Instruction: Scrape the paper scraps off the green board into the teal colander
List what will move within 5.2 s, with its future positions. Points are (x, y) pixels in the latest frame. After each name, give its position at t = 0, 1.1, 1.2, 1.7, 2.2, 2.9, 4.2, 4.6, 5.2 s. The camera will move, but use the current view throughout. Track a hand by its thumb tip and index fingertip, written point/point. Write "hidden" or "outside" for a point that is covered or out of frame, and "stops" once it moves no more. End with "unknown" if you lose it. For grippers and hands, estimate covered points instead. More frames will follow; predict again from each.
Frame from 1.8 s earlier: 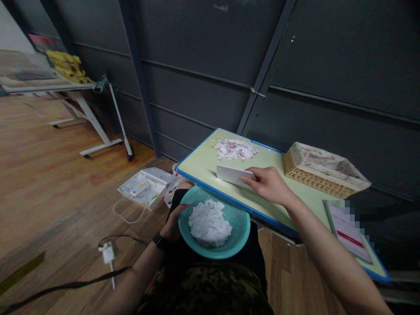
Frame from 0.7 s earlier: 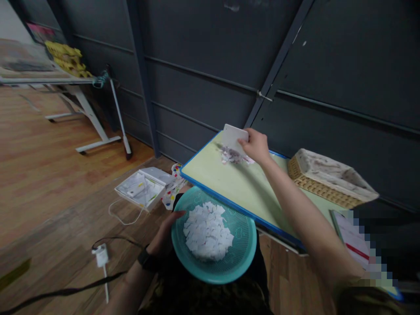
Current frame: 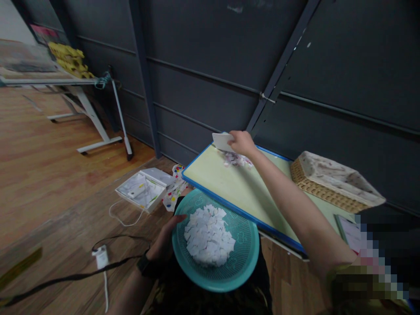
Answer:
white plastic scraper: (223, 143) (249, 179) (246, 181) (245, 189) (261, 161) (249, 163) (260, 166) (263, 167) (266, 168)
pile of white and pink paper scraps: (236, 159) (248, 157) stops
left hand: (188, 217)/(192, 213) (192, 215)/(194, 211) (192, 215)/(194, 209) (195, 215)/(197, 204) (192, 218)/(194, 217) (193, 225)/(196, 228) stops
right hand: (231, 142)/(229, 139) (256, 181)/(258, 179) (255, 185)/(256, 181) (253, 192)/(254, 186) (266, 165)/(267, 164) (257, 167)/(256, 164) (268, 167)/(268, 166) (271, 167)/(271, 167) (273, 167)/(273, 167)

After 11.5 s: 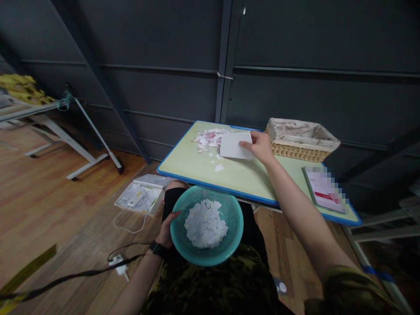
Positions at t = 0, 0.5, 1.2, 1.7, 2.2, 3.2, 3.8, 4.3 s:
white plastic scraper: (236, 145) (232, 146) (235, 147) (235, 148) (235, 149) (230, 153) (238, 149) (239, 148)
right hand: (240, 143)/(242, 143) (237, 145)/(239, 145) (239, 145)/(241, 144) (238, 147)/(240, 145) (239, 147)/(242, 145) (235, 152)/(237, 148) (242, 147)/(243, 144) (242, 147)/(243, 144)

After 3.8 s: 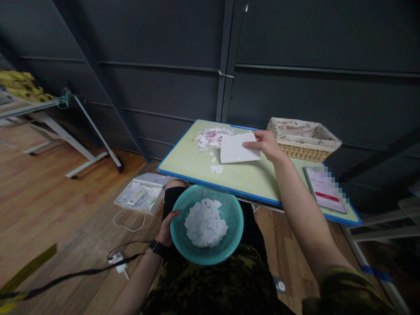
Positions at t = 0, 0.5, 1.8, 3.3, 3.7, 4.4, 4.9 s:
white plastic scraper: (239, 148) (240, 147) (226, 159) stops
left hand: (183, 213)/(185, 216) (183, 212)/(185, 215) (182, 209)/(185, 211) stops
right hand: (243, 146)/(244, 143) (243, 146)/(244, 143) (231, 156)/(234, 153) stops

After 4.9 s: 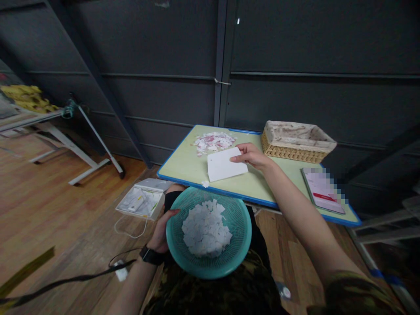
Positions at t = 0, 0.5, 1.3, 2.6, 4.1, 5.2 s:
white plastic scraper: (226, 164) (224, 160) (226, 159) (230, 155) stops
right hand: (231, 162)/(232, 158) (228, 159)/(230, 155) (230, 158)/(234, 155) (234, 150)/(237, 150) stops

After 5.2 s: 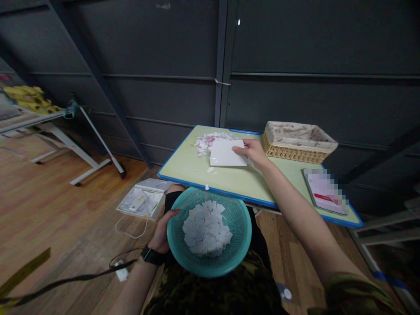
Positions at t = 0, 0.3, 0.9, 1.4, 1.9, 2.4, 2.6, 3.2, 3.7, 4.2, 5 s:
white plastic scraper: (228, 153) (228, 152) (224, 159) (221, 163) (221, 162) (223, 165) (227, 162) (227, 159) (221, 162) (223, 168) (224, 152)
right hand: (233, 149)/(236, 149) (234, 149)/(237, 149) (228, 157)/(235, 156) (226, 162)/(232, 160) (226, 160)/(232, 159) (228, 164)/(235, 161) (231, 162)/(238, 159) (233, 159)/(241, 156) (229, 163)/(236, 161) (230, 170)/(235, 166) (231, 151)/(232, 150)

